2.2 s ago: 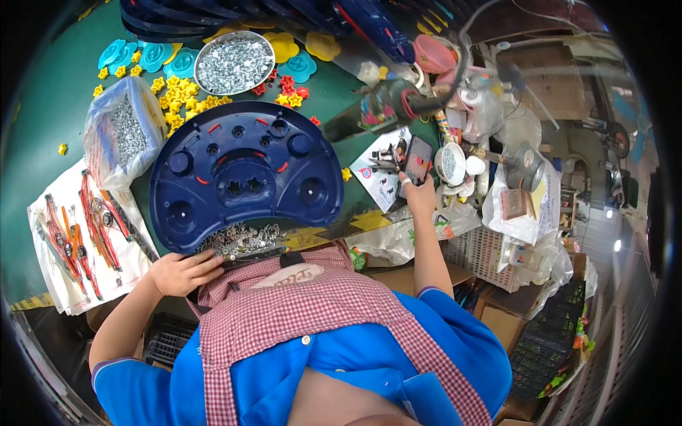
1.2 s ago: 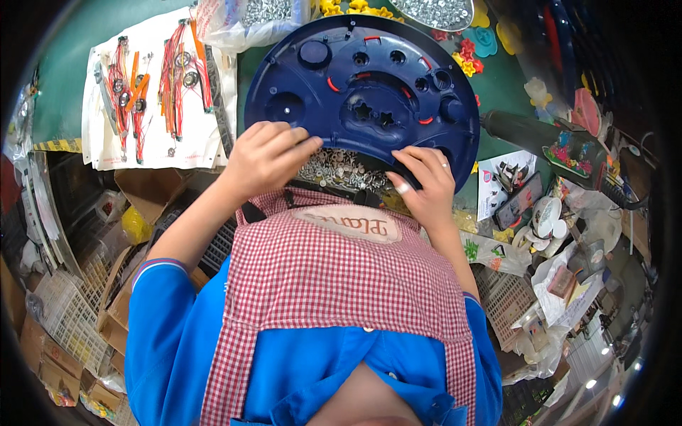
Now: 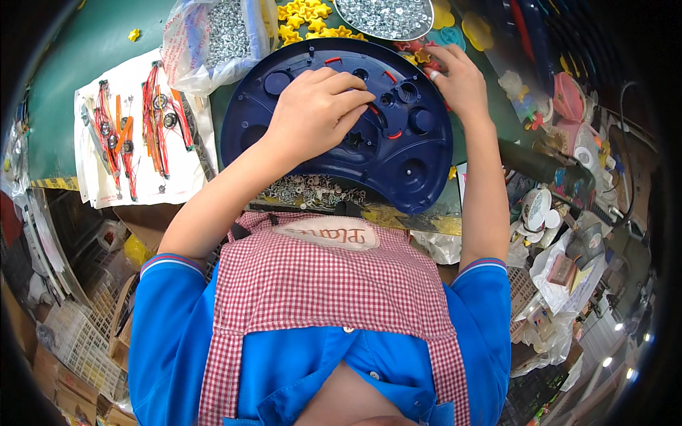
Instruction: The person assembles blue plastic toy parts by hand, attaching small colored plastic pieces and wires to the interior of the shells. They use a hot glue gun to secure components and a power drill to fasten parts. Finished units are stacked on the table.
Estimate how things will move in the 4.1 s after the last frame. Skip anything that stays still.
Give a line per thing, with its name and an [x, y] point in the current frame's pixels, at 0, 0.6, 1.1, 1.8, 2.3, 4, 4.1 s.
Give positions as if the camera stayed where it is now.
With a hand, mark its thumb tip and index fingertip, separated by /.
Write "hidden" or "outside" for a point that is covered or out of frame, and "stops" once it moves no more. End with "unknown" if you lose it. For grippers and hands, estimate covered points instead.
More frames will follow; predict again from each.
red plastic star: [423, 56] [366, 143] [357, 137] stops
left hand: [360, 106]/[368, 97] [332, 137]/[338, 124] [331, 131]/[334, 122] [320, 193]/[325, 188] [334, 126]/[333, 120] [181, 102]/[179, 100] [180, 85]/[176, 86]
right hand: [436, 66]/[434, 50] [368, 146]/[367, 130] [364, 148]/[367, 139] [352, 192]/[350, 187] [350, 200]/[346, 191] [374, 140]/[381, 127] [398, 143]/[402, 133]

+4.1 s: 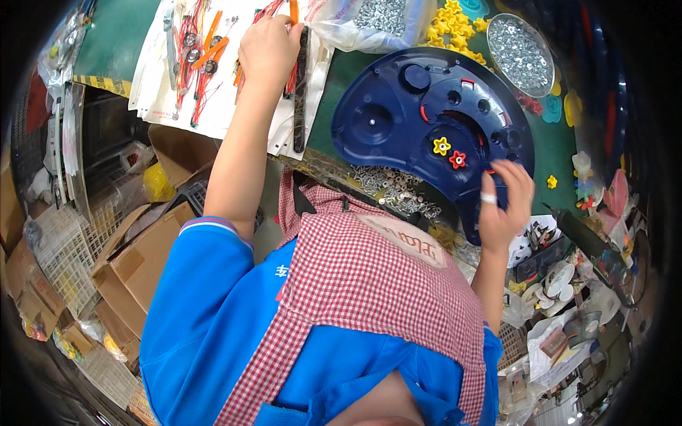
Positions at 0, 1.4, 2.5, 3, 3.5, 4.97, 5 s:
dark green electric screwdriver: [591, 247] [519, 254] [548, 255] [557, 252] [558, 252] [552, 237] [552, 237]
orange circuit strip with wire harness: [261, 48] hidden [417, 149] [413, 141] [418, 140] [425, 143] [425, 143]
left hand: [296, 29]/[289, 29] outside [446, 187]/[451, 176] [455, 165]/[451, 154] [466, 162]/[461, 154] [438, 156]/[443, 143] [433, 153]/[439, 142]
right hand: [491, 178]/[499, 171] [505, 270]/[532, 197] [544, 304]/[578, 200] [557, 273]/[582, 196] [555, 263]/[581, 194] [545, 265]/[573, 174] [542, 264]/[569, 172]

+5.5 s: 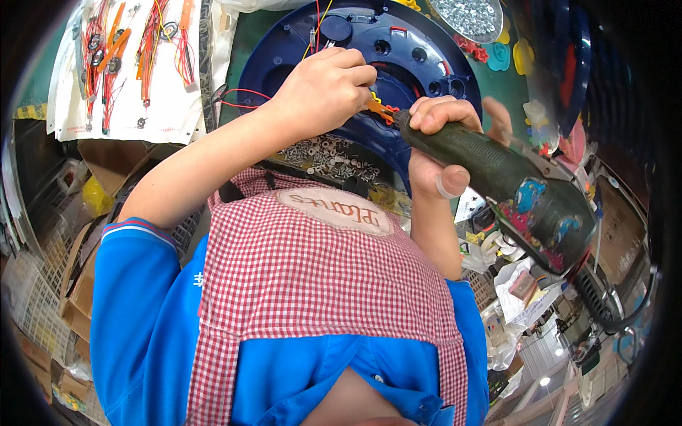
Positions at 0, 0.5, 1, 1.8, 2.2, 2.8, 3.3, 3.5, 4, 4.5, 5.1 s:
dark green electric screwdriver: [496, 176] [496, 171] [479, 235] [471, 241] [459, 236] [495, 238] [484, 172] [468, 169] [540, 211] [537, 224] [524, 219]
orange circuit strip with wire harness: [352, 98] [354, 96] [347, 109] [342, 100] [342, 100] [342, 100] [342, 97] [340, 96] [346, 106] [378, 114] [388, 108]
left hand: [360, 101]/[361, 99] [366, 100]/[363, 91] [361, 116]/[367, 105] [339, 169]/[346, 160] [340, 170]/[348, 161] [358, 166]/[358, 154] [347, 154]/[358, 115] [349, 154]/[358, 116] [326, 144]/[337, 131] [341, 114]/[363, 99] [448, 99]/[453, 91]
right hand: [459, 176]/[492, 90] [461, 172]/[493, 83] [459, 287]/[491, 156] [461, 286]/[495, 170] [441, 279]/[479, 169] [494, 302]/[539, 160] [457, 218]/[491, 80] [417, 206]/[443, 81] [546, 266]/[580, 165] [534, 246]/[558, 173] [510, 219]/[522, 152]

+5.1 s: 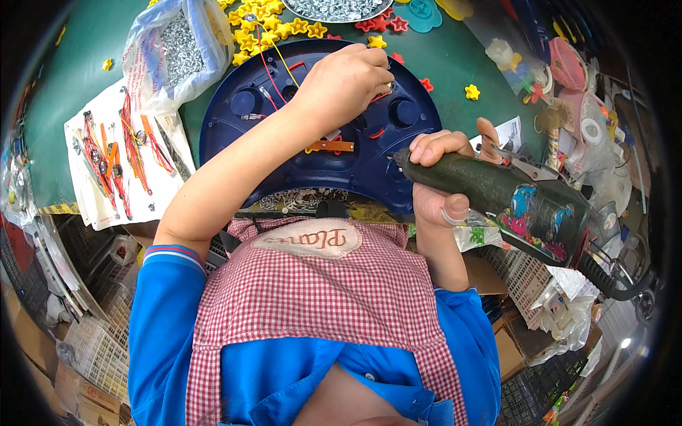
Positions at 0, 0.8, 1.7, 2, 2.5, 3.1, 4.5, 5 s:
dark green electric screwdriver: [496, 194] outside [522, 112] [533, 120] [537, 123] [540, 137] [524, 158] [512, 162]
orange circuit strip with wire harness: [318, 133] [308, 138] [302, 132] stops
left hand: [385, 91]/[387, 79] [391, 107]/[389, 77] [363, 93]/[358, 79] [367, 95]/[362, 79] [372, 101]/[370, 85] outside [359, 128]/[360, 119] [366, 132]/[356, 108]
right hand: [459, 205]/[475, 109] outside [545, 198]/[533, 24] [554, 200]/[547, 36] [556, 191]/[542, 38] [536, 163]/[536, 59] [536, 229]/[538, 67] [524, 244]/[523, 61]

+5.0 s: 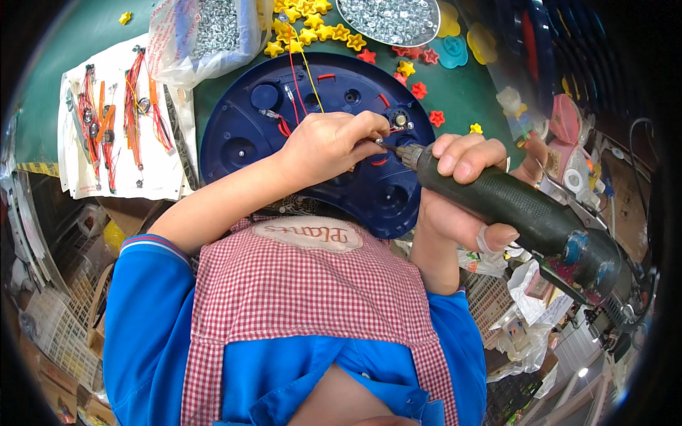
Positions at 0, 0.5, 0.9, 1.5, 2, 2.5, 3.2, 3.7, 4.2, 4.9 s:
dark blue plastic toy shell: [320, 136] [319, 137] [321, 139] [315, 144] [315, 144] [315, 144] [315, 144] [311, 151] [308, 152] [305, 153]
dark green electric screwdriver: [517, 211] [517, 178] [508, 160] [535, 185] stops
orange circuit strip with wire harness: [307, 119] [307, 119] [307, 119] [305, 160] [291, 140] [268, 163] [303, 156] [304, 151] [310, 153] [314, 153]
left hand: [383, 151]/[383, 128] [372, 141]/[376, 115] [370, 135]/[378, 115] [281, 131]/[288, 124] [276, 127]/[273, 116] [275, 157]/[277, 122] [297, 122]/[301, 108] [293, 129]/[288, 87] [291, 132]/[290, 113] [290, 131]/[288, 124]
right hand: [516, 273]/[545, 137] [496, 189]/[517, 94] [474, 164]/[481, 79] [493, 206]/[528, 211] [303, 138]/[306, 119] [291, 158]/[290, 141] [325, 118]/[313, 108] [317, 117]/[310, 108] [349, 105]/[344, 98] [344, 108]/[341, 100]

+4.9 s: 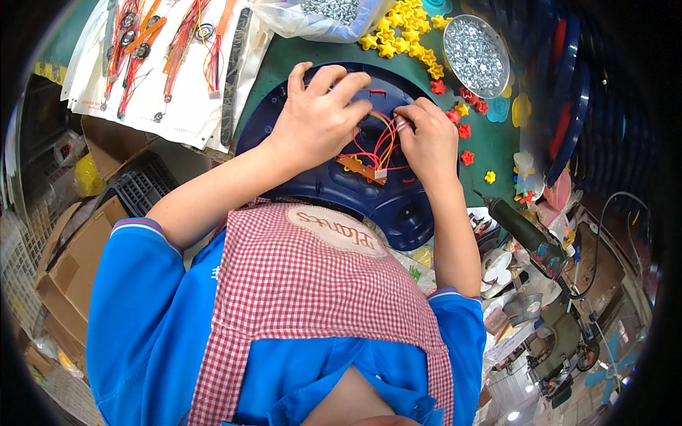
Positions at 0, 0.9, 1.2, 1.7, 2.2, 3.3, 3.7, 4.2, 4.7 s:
dark blue plastic toy shell: [350, 147] [352, 144] [352, 146] [291, 45] hidden hidden hidden hidden hidden
orange circuit strip with wire harness: [371, 151] [368, 154] [367, 153] [286, 43] hidden hidden hidden hidden hidden
yellow plastic star: [351, 163] [351, 163] [351, 163] [275, 67] hidden hidden hidden hidden hidden
turquoise plastic flower: [498, 112] [498, 112] [498, 112] [495, 110] hidden [424, 190] stops
yellow plastic flower: hidden hidden hidden hidden hidden hidden hidden [448, 6] [325, 134]
dark blue toy shell with red panel: hidden hidden hidden hidden hidden [565, 122] [564, 100] [572, 126] [595, 213]
left hand: [351, 122]/[353, 115] [354, 125]/[352, 119] [352, 127]/[354, 117] [122, 72]/[117, 50] unknown
right hand: [402, 121]/[401, 113] [416, 157]/[416, 142] [414, 151]/[412, 134] [500, 114]/[506, 107] [497, 107]/[501, 101] [456, 174]/[466, 170] [544, 135]/[560, 133] [561, 153]/[572, 159] [618, 257]/[625, 249]

